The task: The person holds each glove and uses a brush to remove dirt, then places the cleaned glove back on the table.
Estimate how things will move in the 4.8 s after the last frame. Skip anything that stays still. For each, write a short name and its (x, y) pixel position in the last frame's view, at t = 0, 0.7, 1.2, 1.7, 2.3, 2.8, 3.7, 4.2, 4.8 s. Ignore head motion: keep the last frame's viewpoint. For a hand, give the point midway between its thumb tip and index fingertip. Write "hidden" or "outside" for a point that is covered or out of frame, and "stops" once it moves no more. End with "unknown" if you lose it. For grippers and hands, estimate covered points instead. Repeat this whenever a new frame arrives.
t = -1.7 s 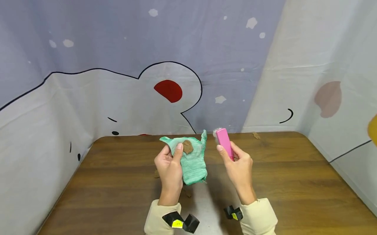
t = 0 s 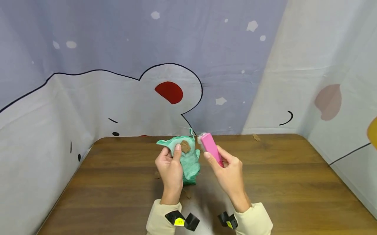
green knit glove: (186, 154) (187, 155) (190, 158) stops
pink cleaning brush: (210, 149) (201, 155) (206, 153) (214, 147) (202, 155) (210, 152) (203, 156) (207, 154) (211, 151)
left hand: (180, 142) (182, 143) (186, 145) (188, 148) (186, 146) (188, 147) (181, 142) stops
right hand: (210, 149) (198, 155) (204, 153) (212, 147) (200, 156) (207, 152) (200, 155) (203, 154) (209, 151)

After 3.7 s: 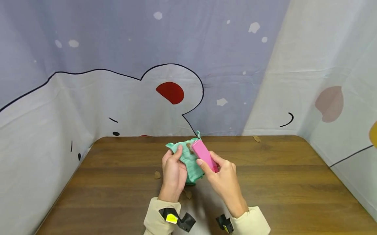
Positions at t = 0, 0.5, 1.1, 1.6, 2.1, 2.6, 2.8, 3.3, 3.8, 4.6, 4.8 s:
pink cleaning brush: (204, 156) (208, 154) (212, 151) (208, 154) (210, 154) (211, 151) (210, 151) (208, 154) (214, 154) (225, 149) (213, 153)
left hand: (182, 142) (181, 145) (182, 143) (180, 144) (177, 143) (176, 142) (178, 141) (180, 144) (180, 145) (188, 148) (185, 145)
right hand: (200, 155) (204, 154) (210, 152) (205, 154) (208, 153) (210, 153) (209, 153) (207, 155) (213, 154) (222, 151) (210, 155)

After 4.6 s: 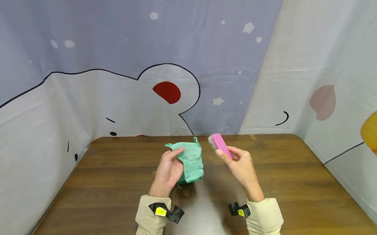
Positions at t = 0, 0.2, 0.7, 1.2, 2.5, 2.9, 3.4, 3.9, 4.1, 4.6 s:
green knit glove: (190, 159) (191, 157) (188, 154) (186, 156) (176, 160) (183, 162) (186, 160) stops
pink cleaning brush: (221, 147) (209, 151) (203, 152) (201, 153) (201, 156) (200, 158) (201, 156) (204, 155) (203, 154) (200, 157)
left hand: (185, 147) (181, 144) (183, 146) (186, 149) (174, 153) (183, 151) (183, 150) (189, 152) stops
right hand: (219, 149) (207, 154) (200, 154) (198, 157) (198, 159) (196, 161) (197, 158) (201, 156) (201, 155) (196, 157)

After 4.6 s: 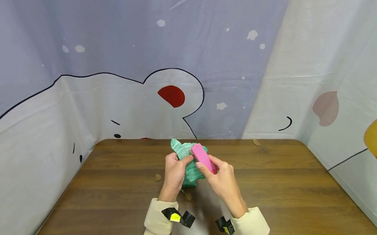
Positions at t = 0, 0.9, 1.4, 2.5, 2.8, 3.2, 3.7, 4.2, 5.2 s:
pink cleaning brush: (203, 159) (214, 152) (205, 156) (211, 154) (218, 152) (203, 158) (204, 158) (210, 155) (207, 156)
left hand: (193, 153) (194, 156) (194, 155) (196, 158) (195, 159) (195, 156) (183, 150) (183, 149) (188, 151)
right hand: (199, 159) (212, 152) (201, 156) (209, 154) (215, 151) (201, 159) (201, 159) (206, 155) (205, 156)

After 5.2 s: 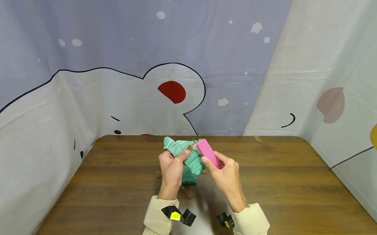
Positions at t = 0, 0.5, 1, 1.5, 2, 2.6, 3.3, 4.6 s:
pink cleaning brush: (208, 154) (219, 148) (204, 155) (209, 153) (214, 150) (203, 155) (221, 149) (204, 155)
right hand: (206, 154) (217, 149) (200, 155) (207, 152) (212, 150) (199, 156) (218, 149) (202, 156)

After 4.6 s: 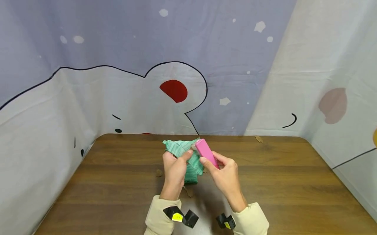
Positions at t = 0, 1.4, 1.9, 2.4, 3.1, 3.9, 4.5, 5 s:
green knit glove: (187, 154) (187, 155) (191, 154) (188, 154) (191, 154) (195, 154) (191, 156) (191, 156)
pink cleaning brush: (206, 154) (204, 154) (211, 151) (206, 153) (205, 155) (215, 150) (212, 151) (210, 153)
right hand: (204, 155) (201, 155) (208, 151) (203, 155) (202, 156) (212, 150) (210, 153) (208, 154)

